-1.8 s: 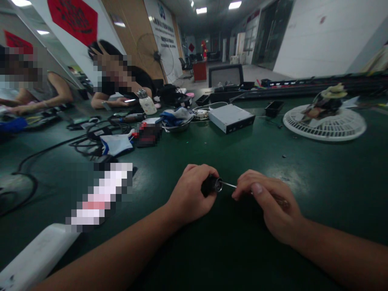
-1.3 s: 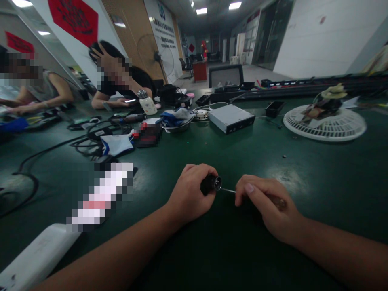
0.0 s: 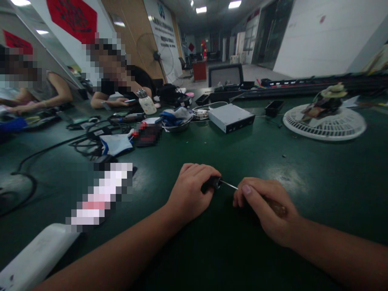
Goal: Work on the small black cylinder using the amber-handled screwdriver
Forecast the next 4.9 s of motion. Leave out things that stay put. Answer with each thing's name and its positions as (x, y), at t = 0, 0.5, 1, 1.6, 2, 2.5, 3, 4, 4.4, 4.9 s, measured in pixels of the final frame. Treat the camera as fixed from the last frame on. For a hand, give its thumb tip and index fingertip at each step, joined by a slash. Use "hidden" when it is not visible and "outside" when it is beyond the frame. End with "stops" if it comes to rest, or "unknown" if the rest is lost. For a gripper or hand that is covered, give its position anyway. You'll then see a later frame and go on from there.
small black cylinder: (212, 184) (206, 173) (210, 173) (219, 188) (220, 193) (208, 175) (210, 179) stops
amber-handled screwdriver: (256, 198) (253, 186) (253, 181) (255, 178) (253, 177) (260, 184) (252, 189) (256, 193) stops
small round black-and-white insert: hidden (229, 199) (229, 184) (229, 185) hidden hidden hidden hidden hidden hidden
left hand: (210, 185)/(219, 179) (207, 178)/(211, 168) (215, 179)/(217, 164) (223, 193)/(228, 180) (222, 196)/(229, 187) (210, 180)/(213, 167) (212, 183)/(215, 174) stops
right hand: (238, 189)/(237, 208) (234, 193)/(237, 196) (232, 189)/(241, 187) (232, 185)/(244, 183) (232, 189)/(241, 183) (262, 175)/(237, 183) (243, 181)/(230, 192) (243, 181)/(236, 200) (243, 182)/(238, 201) (243, 184)/(238, 203)

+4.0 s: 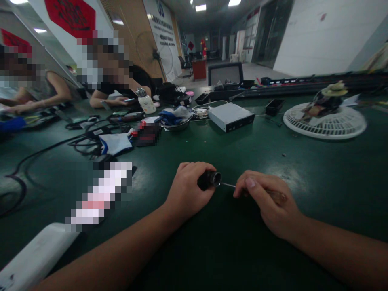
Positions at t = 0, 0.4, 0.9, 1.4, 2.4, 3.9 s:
amber-handled screwdriver: (256, 192) (255, 192) (253, 192) (255, 192) (252, 187) (255, 183)
right hand: (244, 180)/(236, 199) (243, 181)/(238, 200) (243, 183)/(238, 202) (242, 181)/(242, 201) (240, 179)/(240, 199) (243, 174)/(239, 190)

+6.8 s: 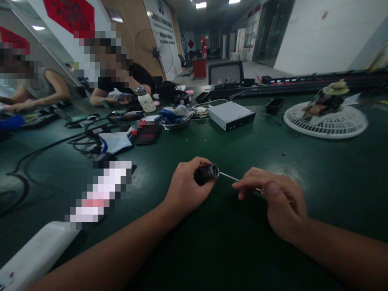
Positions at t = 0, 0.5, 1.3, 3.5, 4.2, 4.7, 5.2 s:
small black cylinder: (208, 172) (211, 176) (213, 180) hidden hidden (205, 174) (213, 175)
amber-handled screwdriver: (256, 188) (256, 194) (255, 195) hidden hidden (239, 168) (251, 177)
left hand: (213, 178)/(212, 168) (213, 182)/(216, 172) (214, 185)/(218, 174) (113, 182)/(117, 182) (189, 182)/(190, 181) (198, 181)/(208, 168) (204, 175)/(219, 171)
right hand: (262, 180)/(234, 186) (253, 185)/(235, 201) (244, 185)/(239, 204) unknown

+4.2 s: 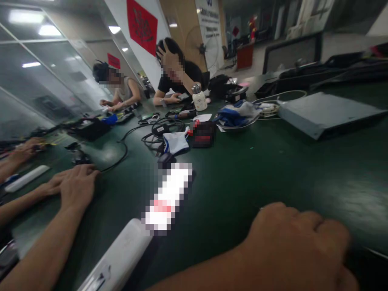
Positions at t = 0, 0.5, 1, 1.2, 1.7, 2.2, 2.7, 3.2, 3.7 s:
small black cylinder: hidden (381, 258) outside outside outside outside outside outside outside
left hand: (345, 267)/(332, 255) (358, 265)/outside outside (383, 270)/outside outside outside outside outside unknown

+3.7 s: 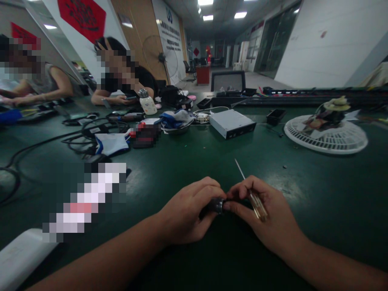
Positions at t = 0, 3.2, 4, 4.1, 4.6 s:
small black cylinder: (215, 206) (196, 199) (191, 190) (194, 193) (199, 202)
amber-handled screwdriver: (252, 192) hidden (248, 204) (248, 206) (248, 216)
left hand: (216, 209)/(226, 202) (198, 202)/(198, 202) (192, 195)/(199, 186) (195, 196)/(202, 190) (200, 204)/(211, 196)

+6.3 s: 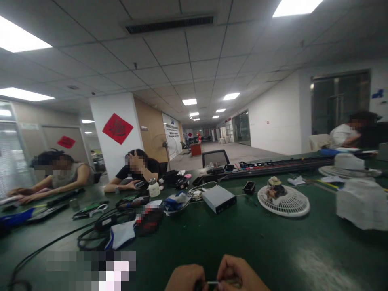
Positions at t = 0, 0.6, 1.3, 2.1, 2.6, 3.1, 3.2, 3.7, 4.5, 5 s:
small black cylinder: (200, 286) (200, 274) (201, 271) (201, 270) (203, 269) (204, 271) (203, 271) (203, 267) (203, 271) (204, 271)
amber-handled screwdriver: (226, 282) (221, 269) (224, 267) (222, 265) (224, 267) (225, 267) (224, 268) (228, 265) (226, 270) (224, 267)
left hand: (201, 290)/outside (201, 275)/(202, 275) (204, 272)/(204, 273) (206, 270)/(205, 270) (206, 270)/(206, 269) (209, 271)/(207, 270) (211, 271)/(207, 270) (205, 266)/(209, 264) (209, 275)/(210, 268) (210, 273)/(211, 269)
right hand: outside/(220, 282) (216, 271)/(221, 263) (218, 270)/(218, 267) (218, 265)/(218, 266) (219, 269)/(218, 269) (220, 270)/(219, 269) (221, 270)/(220, 270) (226, 262)/(226, 263) (224, 272)/(222, 272) (223, 266)/(221, 268)

